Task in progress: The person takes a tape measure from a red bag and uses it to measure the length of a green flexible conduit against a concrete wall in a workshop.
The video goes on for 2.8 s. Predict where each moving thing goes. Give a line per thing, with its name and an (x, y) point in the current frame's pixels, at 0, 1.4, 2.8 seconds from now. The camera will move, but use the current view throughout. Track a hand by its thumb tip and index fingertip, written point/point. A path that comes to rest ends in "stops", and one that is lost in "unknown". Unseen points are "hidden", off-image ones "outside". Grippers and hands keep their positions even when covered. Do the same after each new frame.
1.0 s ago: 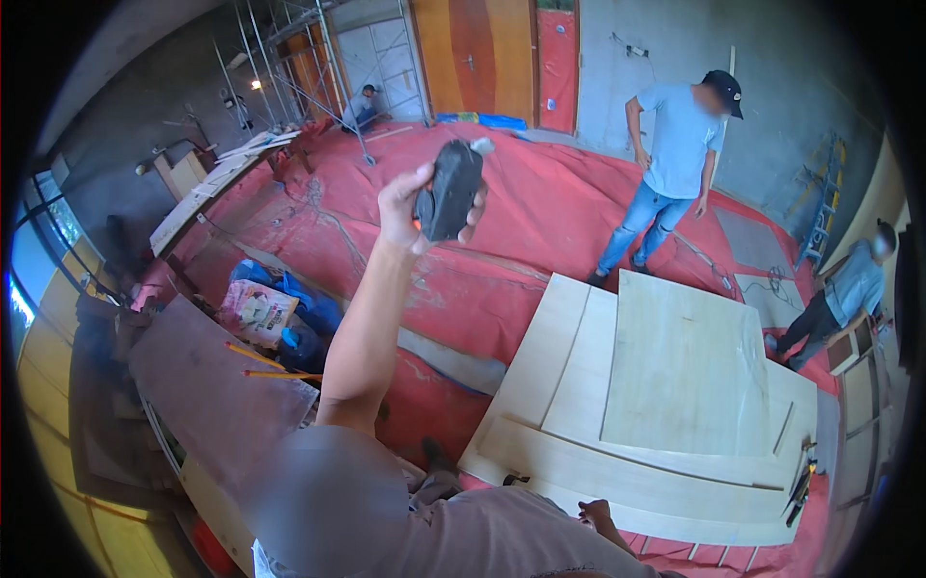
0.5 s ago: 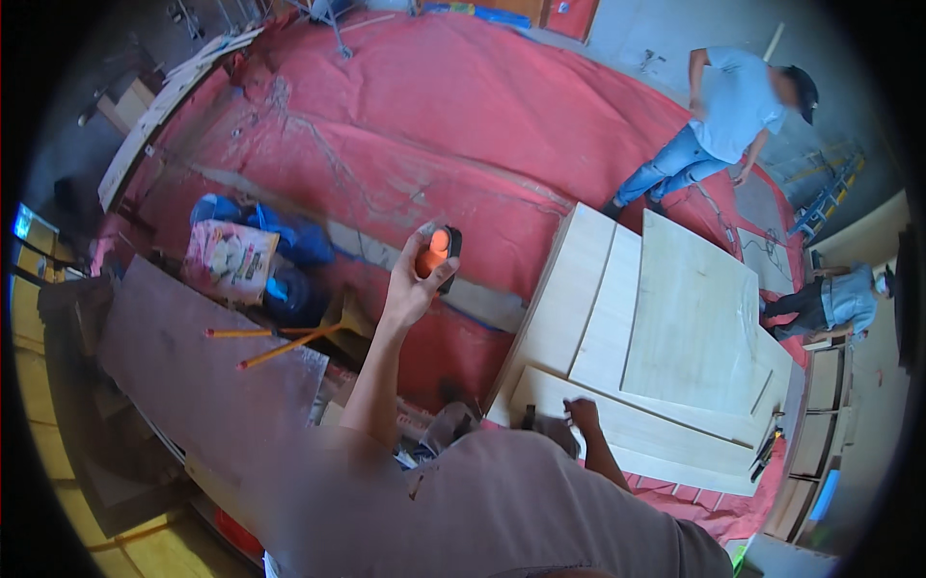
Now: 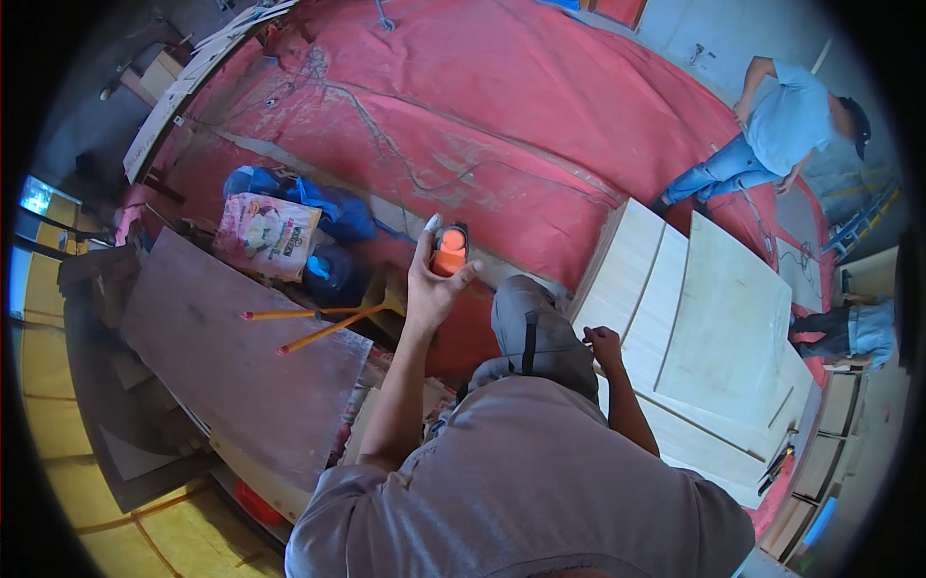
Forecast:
black and orange tape measure: (450, 250) (409, 93) (271, 63)
left hand: (481, 264)/(438, 224) (419, 101)/(400, 81) (279, 59)/(263, 68)
right hand: (584, 329)/(585, 337) (412, 91)/(414, 85) (271, 57)/(272, 58)

